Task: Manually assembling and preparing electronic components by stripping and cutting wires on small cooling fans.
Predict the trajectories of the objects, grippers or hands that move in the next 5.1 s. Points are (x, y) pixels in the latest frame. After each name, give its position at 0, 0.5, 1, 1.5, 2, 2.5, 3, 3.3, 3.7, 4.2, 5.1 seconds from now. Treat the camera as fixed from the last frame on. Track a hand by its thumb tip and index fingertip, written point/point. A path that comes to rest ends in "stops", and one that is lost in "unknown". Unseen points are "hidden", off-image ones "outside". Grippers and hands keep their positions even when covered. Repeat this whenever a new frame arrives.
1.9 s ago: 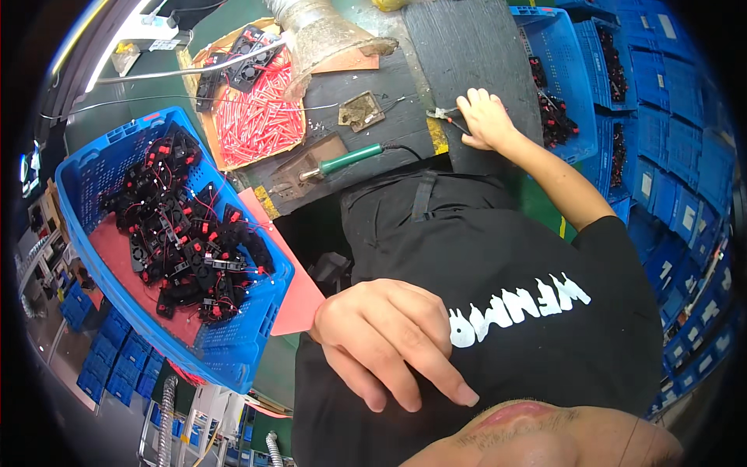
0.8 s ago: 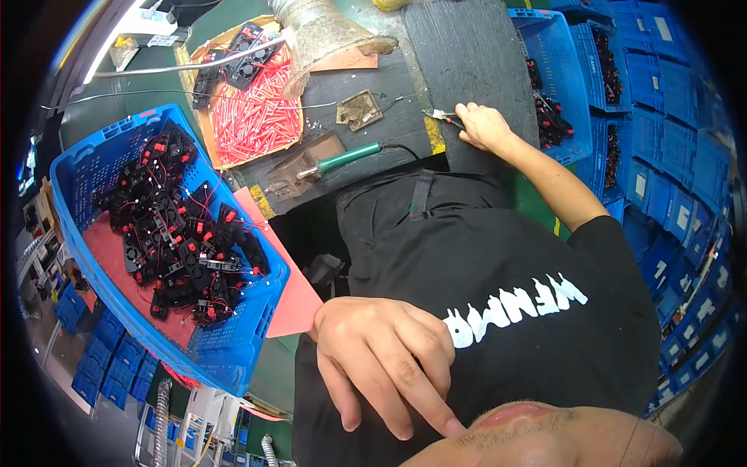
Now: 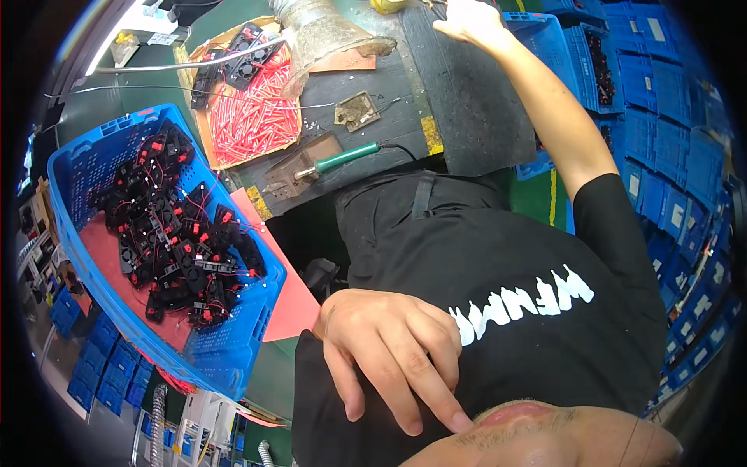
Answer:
black and red wire cutters: (437, 5) (444, 97) (441, 117) (444, 109) (427, 6) (444, 86) (443, 97) (442, 98) (431, 11) (441, 16) (508, 94)
left hand: (351, 414)/(408, 421) (342, 402)/(406, 414) (353, 415)/(418, 420) (347, 410)/(421, 416) (347, 415)/(417, 420) (346, 409)/(416, 416) (351, 410)/(421, 415) (351, 409)/(421, 414) (349, 409)/(419, 415) (359, 353)/(419, 368) (455, 150)/(453, 128)
right hand: (436, 28)/(451, 10) (461, 113)/(462, 86) (457, 136)/(455, 108) (457, 126)/(460, 105) (432, 32)/(446, 14) (461, 103)/(461, 77) (455, 116)/(460, 95) (453, 116)/(459, 96) (437, 37)/(452, 24) (442, 47)/(462, 30) (502, 110)/(519, 97)

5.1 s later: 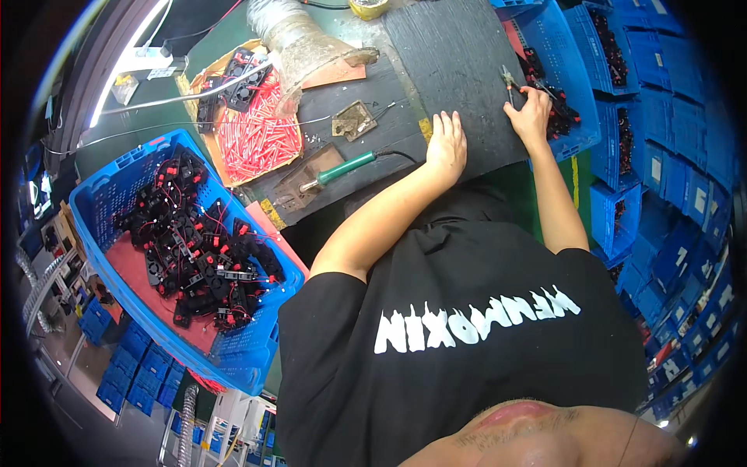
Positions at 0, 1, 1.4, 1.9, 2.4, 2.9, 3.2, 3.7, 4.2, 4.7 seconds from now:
black and red wire cutters: (511, 85) (468, 44) (458, 44) (465, 44) stops
left hand: (460, 148)/(458, 125) (455, 152)/(447, 131) (467, 174)/(467, 152) (410, 220)/(402, 222) (369, 224)/(364, 226) stops
right hand: (507, 102)/(523, 88) (466, 60)/(477, 39) (457, 57)/(466, 36) (384, 105)/(379, 101) (369, 106)/(358, 94) (366, 103)/(366, 95) (371, 97)/(371, 90) (360, 100)/(359, 93) (369, 108)/(365, 105) (357, 106)/(351, 104)

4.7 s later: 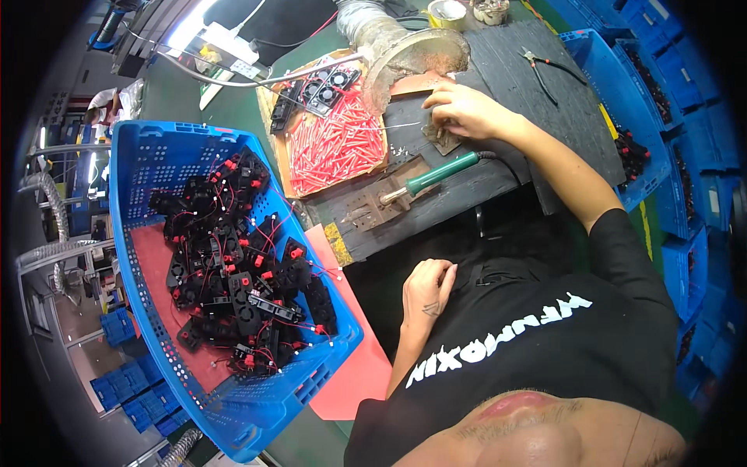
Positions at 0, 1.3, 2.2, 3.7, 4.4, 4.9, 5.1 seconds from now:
small square tray with sponge: (441, 137) (448, 140) (490, 106) (409, 172) stops
right hand: (446, 128)/(440, 122) (459, 149)/(442, 131) (504, 127)/(494, 103) (438, 204)/(421, 160) (446, 179)/(443, 165) (438, 177)/(432, 149) (434, 185)/(415, 142)

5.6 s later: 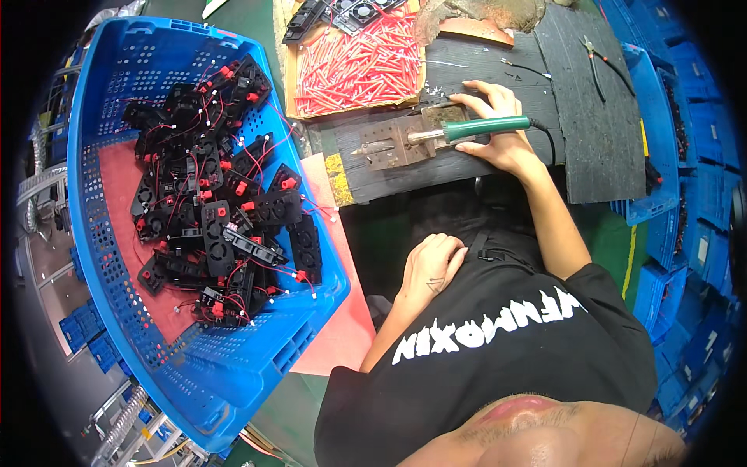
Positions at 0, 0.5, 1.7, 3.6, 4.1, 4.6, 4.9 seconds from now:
black and red wire cutters: (596, 58) (596, 58) (596, 58) (596, 58) (602, 68) (624, 125) (630, 167)
small square tray with sponge: (445, 119) (445, 118) (470, 124) (580, 83) stops
green-handled soldering iron: (473, 127) (473, 127) (489, 130) (593, 90) stops
rusty metal soldering iron stand: (404, 139) (404, 139) (424, 114) (572, 52) stops
left hand: (463, 250)/(460, 247) (463, 249)/(460, 246) (471, 254)/(460, 256) (473, 247)/(463, 249) (482, 194)/(482, 188) (540, 95)/(536, 88) (541, 89)/(538, 84)
right hand: (463, 145)/(457, 94) (465, 150)/(465, 100) (492, 143)/(500, 130) (604, 80)/(613, 71) (603, 97)/(616, 73) (620, 141)/(633, 136) (629, 190)/(623, 177)

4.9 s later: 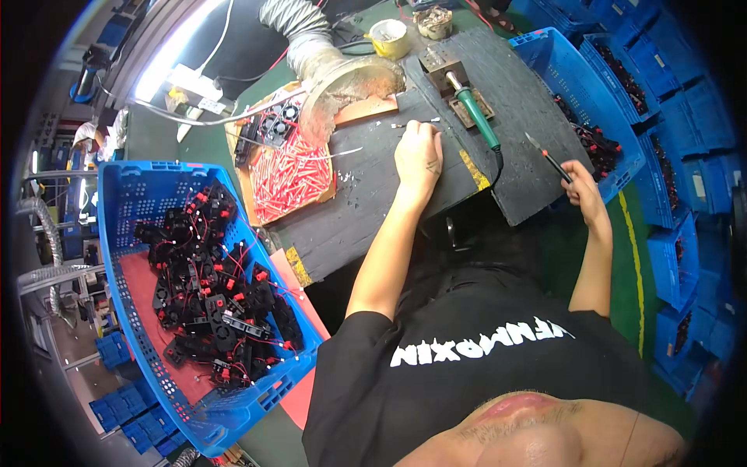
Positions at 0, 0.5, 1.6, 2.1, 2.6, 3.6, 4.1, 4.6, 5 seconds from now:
black and red wire cutters: (551, 160) (594, 203) (412, 205) (350, 184) (335, 183) (365, 176) (357, 176) (349, 184) (337, 183)
left hand: (440, 133)/(435, 130) (413, 5)/(407, 3) (331, 201)/(335, 201) (377, 203)/(357, 189) (384, 208)/(355, 190) (362, 174)/(354, 172) (359, 172)/(356, 175) (355, 202)/(352, 202) (349, 217)/(345, 214)
right hand: (568, 181)/(561, 170) (600, 240)/(582, 218) (444, 227)/(441, 188) (405, 189)/(382, 161) (404, 189)/(383, 163) (429, 184)/(405, 154) (417, 179)/(395, 151) (404, 187)/(378, 160) (395, 175)/(373, 153)

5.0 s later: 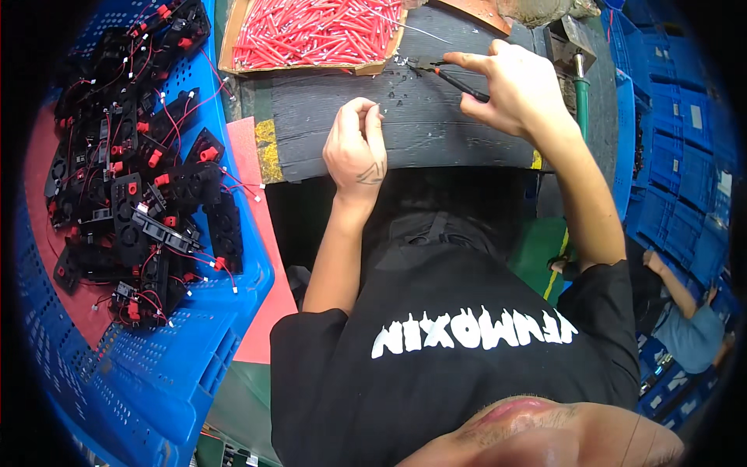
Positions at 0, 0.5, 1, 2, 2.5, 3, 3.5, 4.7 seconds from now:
black and red wire cutters: (442, 70) (445, 68) (448, 82) (447, 76) (447, 82) (441, 75) (446, 70) (444, 55)
right hand: (467, 96)/(454, 56) (475, 90)/(463, 54) (465, 114)/(455, 72) (468, 102)/(454, 72) (460, 111)/(451, 75) (459, 98)/(445, 62) (469, 99)/(452, 55) (477, 74)/(439, 39)

